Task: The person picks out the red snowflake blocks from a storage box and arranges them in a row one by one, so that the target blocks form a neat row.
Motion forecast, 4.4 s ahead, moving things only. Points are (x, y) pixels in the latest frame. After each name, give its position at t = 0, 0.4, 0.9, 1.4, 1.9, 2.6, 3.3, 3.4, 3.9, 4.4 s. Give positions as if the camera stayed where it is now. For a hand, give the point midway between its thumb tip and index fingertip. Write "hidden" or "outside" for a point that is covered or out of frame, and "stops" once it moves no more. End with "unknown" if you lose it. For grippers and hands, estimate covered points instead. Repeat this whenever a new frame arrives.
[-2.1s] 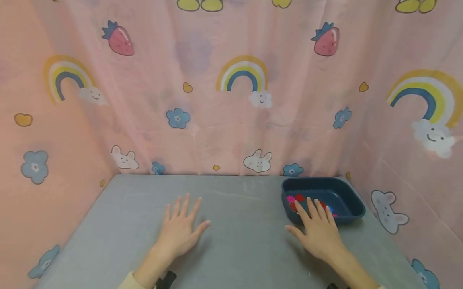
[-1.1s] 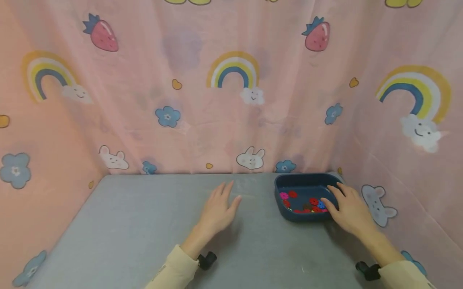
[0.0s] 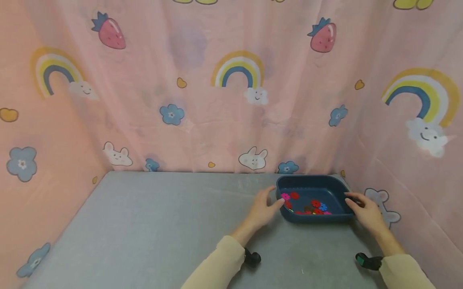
dark blue storage box: (316, 198) (316, 199) (311, 197) (294, 193) (271, 190) (234, 191) (203, 204) (199, 205) (185, 212) (180, 216)
red snowflake block: (316, 204) (316, 204) (312, 202) (296, 198) (274, 197) (241, 197) (212, 209) (208, 211) (195, 218) (190, 222)
red snowflake block: (318, 211) (318, 212) (312, 209) (297, 206) (274, 206) (239, 207) (209, 219) (205, 221) (192, 229) (186, 232)
red snowflake block: (308, 214) (309, 213) (303, 211) (286, 207) (263, 207) (227, 208) (197, 221) (194, 222) (179, 231) (174, 234)
red snowflake block: (300, 214) (299, 213) (293, 211) (275, 207) (252, 207) (216, 208) (186, 221) (182, 223) (168, 231) (163, 234)
left hand: (285, 192) (292, 195) (287, 192) (269, 187) (244, 186) (206, 188) (174, 200) (171, 201) (157, 208) (152, 212)
right hand: (350, 195) (352, 198) (347, 196) (331, 193) (309, 191) (275, 193) (243, 206) (240, 207) (227, 213) (224, 216)

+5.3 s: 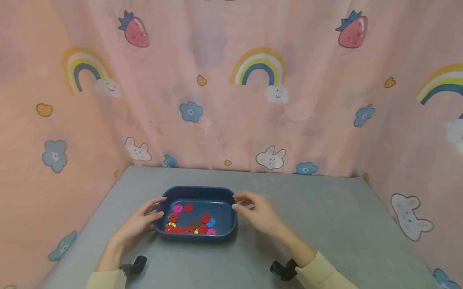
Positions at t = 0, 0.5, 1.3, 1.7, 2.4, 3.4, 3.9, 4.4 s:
red snowflake block: (206, 218) (206, 218) (206, 218) (203, 219) (201, 212) (231, 190) (245, 184) (245, 195)
right hand: (239, 201) (220, 200) (209, 211) (207, 217) (206, 212) (238, 188) (253, 182) (252, 193)

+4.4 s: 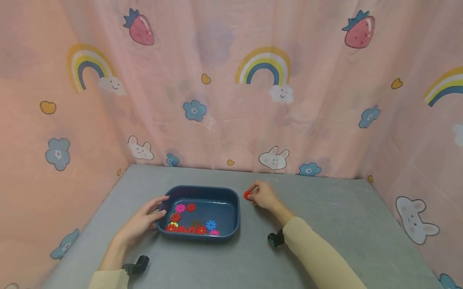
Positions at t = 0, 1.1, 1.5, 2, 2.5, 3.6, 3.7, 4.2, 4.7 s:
red snowflake block: (201, 230) (201, 230) (201, 230) (201, 230) (201, 230) (201, 222) (201, 219) (211, 214) (237, 196)
right hand: (255, 193) (241, 191) (226, 202) (211, 216) (206, 226) (207, 221) (208, 219) (217, 213) (244, 195)

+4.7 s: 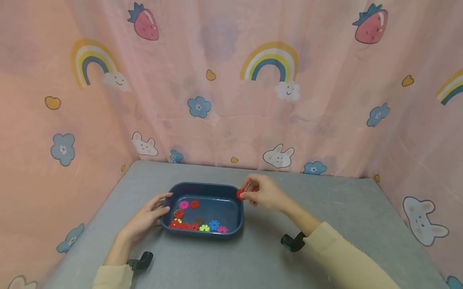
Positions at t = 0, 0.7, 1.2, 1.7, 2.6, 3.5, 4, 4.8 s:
red snowflake block: (241, 194) (259, 187) (260, 194) stops
right hand: (247, 193) (266, 185) (267, 191) (268, 189) (247, 184) (206, 211) (201, 223) (206, 219)

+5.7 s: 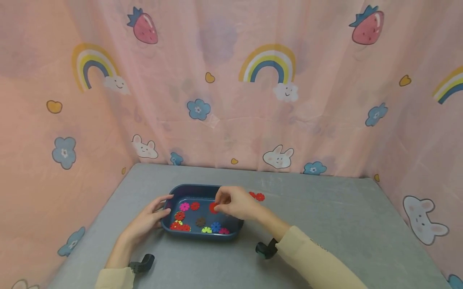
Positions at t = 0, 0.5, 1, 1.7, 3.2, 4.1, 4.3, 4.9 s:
red snowflake block: (214, 208) (241, 195) (260, 189) (269, 196) stops
right hand: (223, 206) (249, 195) (268, 189) (277, 195) (218, 197) (195, 220) (192, 223) (192, 226)

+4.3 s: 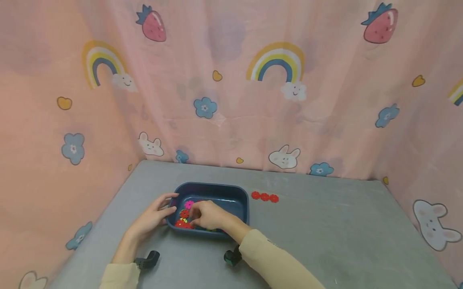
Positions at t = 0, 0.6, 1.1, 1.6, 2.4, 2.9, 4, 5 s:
red snowflake block: (190, 226) (188, 226) (190, 224) (191, 220) (220, 209) (254, 195) (284, 198) (284, 201)
right hand: (197, 221) (196, 224) (199, 222) (202, 218) (229, 208) (262, 194) (292, 196) (274, 184)

